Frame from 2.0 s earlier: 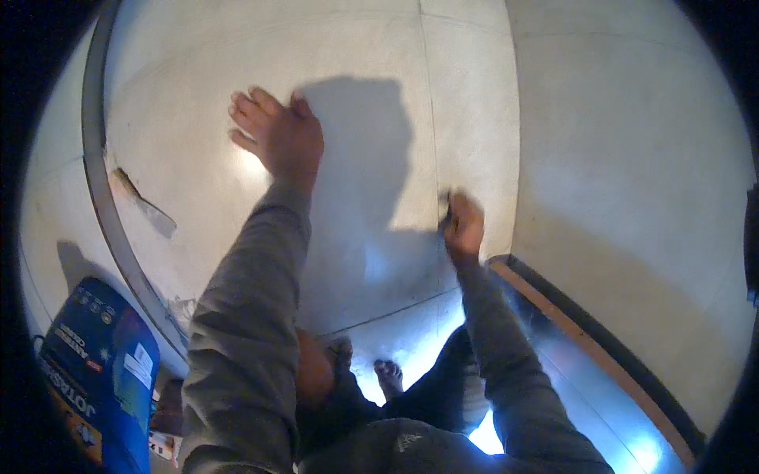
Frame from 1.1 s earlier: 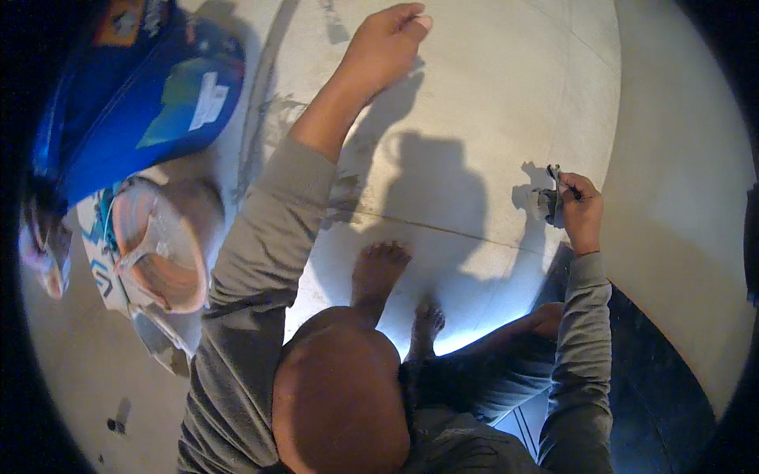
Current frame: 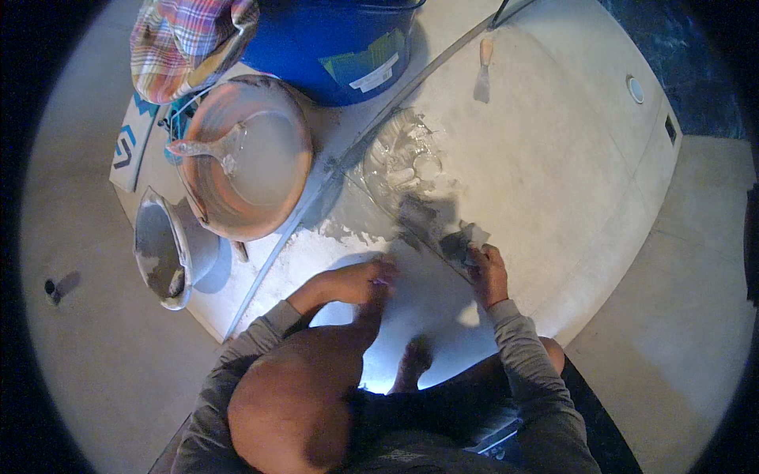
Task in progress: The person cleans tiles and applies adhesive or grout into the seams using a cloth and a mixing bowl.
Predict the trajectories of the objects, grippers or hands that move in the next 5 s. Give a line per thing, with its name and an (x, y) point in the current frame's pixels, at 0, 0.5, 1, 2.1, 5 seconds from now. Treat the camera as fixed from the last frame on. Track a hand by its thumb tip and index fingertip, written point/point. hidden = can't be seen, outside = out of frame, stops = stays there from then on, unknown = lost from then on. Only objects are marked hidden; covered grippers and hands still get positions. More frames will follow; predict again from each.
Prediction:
grey wiping cloth: (467, 243) (383, 156) (436, 198) (431, 173) hidden
left hand: (387, 293)/(399, 279) (362, 286)/(369, 267) (361, 278)/(367, 261) (97, 278)/(93, 219) (107, 70)/(126, 27)
right hand: (473, 267)/(472, 247) (386, 183)/(386, 170) (449, 222)/(442, 206) (439, 183)/(435, 159) (344, 192)/(346, 178)

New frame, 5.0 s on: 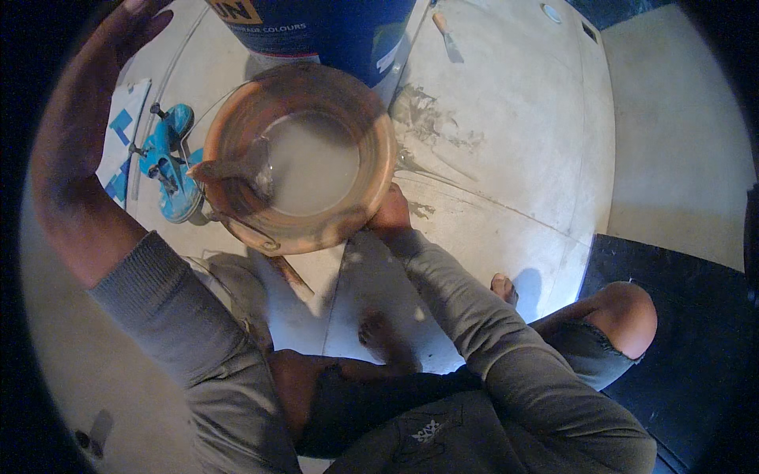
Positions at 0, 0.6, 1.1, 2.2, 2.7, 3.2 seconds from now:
grey wiping cloth: hidden (440, 209) (432, 200) hidden (282, 167) hidden
right hand: (381, 205)/(376, 191) (440, 211)/(447, 191) (430, 216)/(427, 202) (494, 141)/(482, 102) (578, 170)/(578, 131) (552, 218)/(549, 179)

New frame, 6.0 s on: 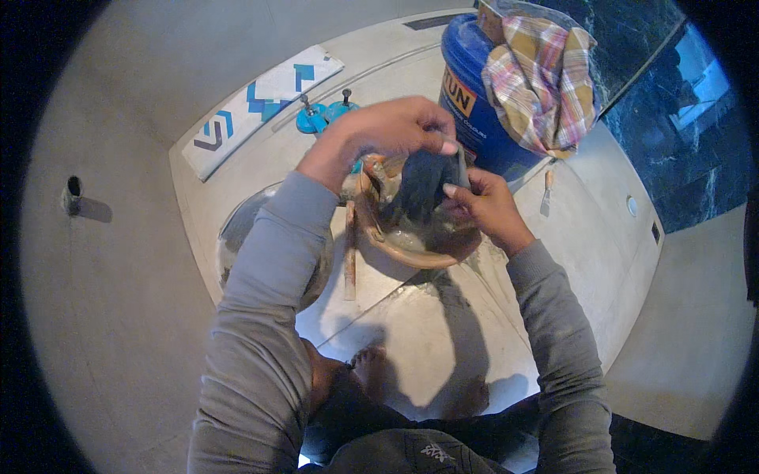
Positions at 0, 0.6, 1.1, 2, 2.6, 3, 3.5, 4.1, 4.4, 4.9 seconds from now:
grey wiping cloth: (427, 184) (422, 216) (426, 187) (412, 186) (403, 185) (405, 186) (408, 188) (420, 193) (426, 195) (433, 188)
left hand: (450, 160)/(443, 153) (426, 178)/(417, 205) (429, 146)/(445, 163) (426, 162)/(422, 165) (415, 157)/(422, 160) (421, 158)/(419, 162) (418, 145)/(422, 168) (431, 166)/(425, 177) (440, 165)/(443, 187) (444, 159)/(436, 183)
right hand: (447, 196)/(444, 184) (427, 205)/(433, 206) (442, 166)/(448, 156) (434, 170)/(415, 177) (425, 162)/(430, 171) (432, 165)/(415, 174) (428, 163)/(437, 157) (435, 170)/(430, 173) (434, 182)/(443, 165) (456, 168)/(446, 172)

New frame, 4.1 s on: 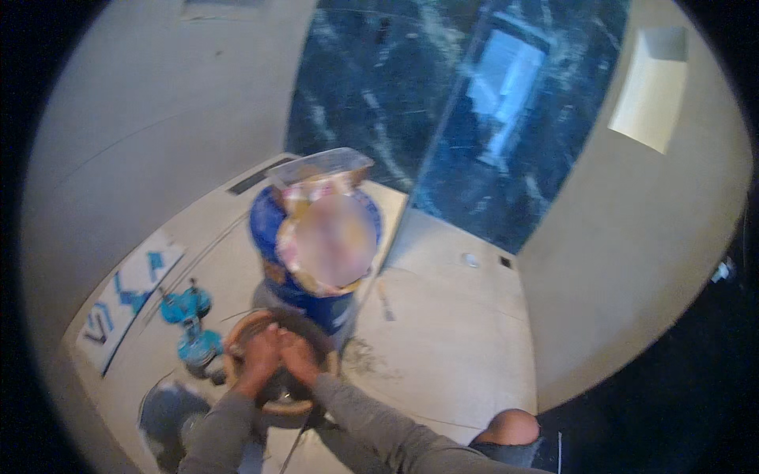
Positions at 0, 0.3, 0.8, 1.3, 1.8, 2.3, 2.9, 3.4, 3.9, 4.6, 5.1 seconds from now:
grey wiping cloth: (274, 355) (279, 355) (282, 347) (285, 340) (281, 326) (326, 343) (395, 373) (417, 353) (402, 362) (353, 363) (398, 366)
left hand: (275, 329)/(275, 339) (281, 327)/(291, 343) (280, 322)/(284, 341) (277, 323)/(275, 325) (271, 311)/(271, 312) (320, 315)/(318, 316) (377, 333)/(371, 320) (298, 373)/(288, 351) (233, 445)/(217, 425) (233, 441)/(219, 429) (220, 473)/(203, 449)
right hand: (278, 333)/(277, 335) (278, 344)/(280, 328) (293, 325)/(288, 330) (294, 333)/(294, 328) (309, 340)/(303, 330) (355, 349)/(349, 336) (409, 369)/(403, 361) (418, 365)/(420, 360) (393, 356)/(413, 352) (344, 378)/(338, 367) (403, 357)/(410, 346)

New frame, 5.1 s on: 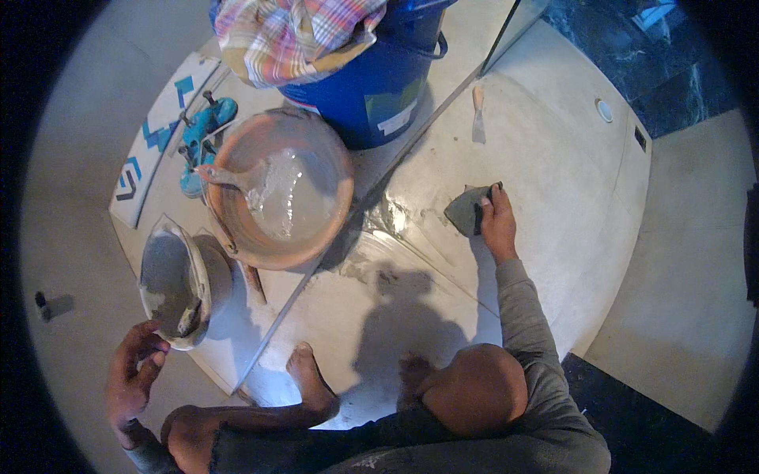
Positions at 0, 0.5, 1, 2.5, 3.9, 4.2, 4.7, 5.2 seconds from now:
grey wiping cloth: (470, 210) (431, 192) (385, 202) (383, 295) (383, 295) (383, 295) (381, 288) (405, 244)
left hand: (161, 359)/(155, 326) (158, 337)/(156, 312) (161, 339)/(162, 313) (156, 393)/(151, 360) (161, 376)/(157, 342) (162, 378)/(158, 343) (154, 385)/(147, 348) (154, 368)/(150, 337)
right hand: (479, 201)/(494, 188) (431, 211)/(434, 187) (394, 222)/(379, 205) (398, 208)/(406, 206) (390, 237)/(397, 213) (392, 234)/(397, 215) (395, 301)/(388, 285) (416, 267)/(409, 243)

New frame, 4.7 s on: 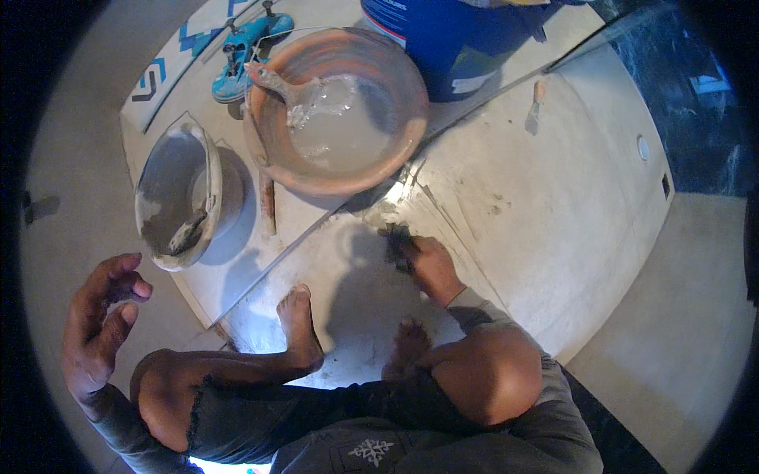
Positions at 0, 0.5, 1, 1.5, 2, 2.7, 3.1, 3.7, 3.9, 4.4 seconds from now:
grey wiping cloth: (400, 245) (435, 208) (405, 200) (469, 217) (415, 176) (412, 185) (413, 179) (488, 289) (505, 316) (499, 301)
left hand: (132, 311)/(131, 262) (135, 289)/(137, 249) (137, 299)/(141, 246) (143, 296)/(145, 246) (149, 272)/(152, 224) (148, 263)/(150, 224) (148, 256)/(153, 216) (167, 232)/(174, 195) (155, 243)/(163, 204) (145, 249)/(157, 208)
right hand: (411, 262)/(408, 244) (439, 234)/(440, 207) (414, 218)/(401, 207) (486, 230)/(484, 212) (429, 213)/(425, 194) (423, 210)/(418, 194) (404, 205)/(403, 184) (490, 320)/(488, 302) (507, 341)/(505, 327) (495, 326)/(498, 309)

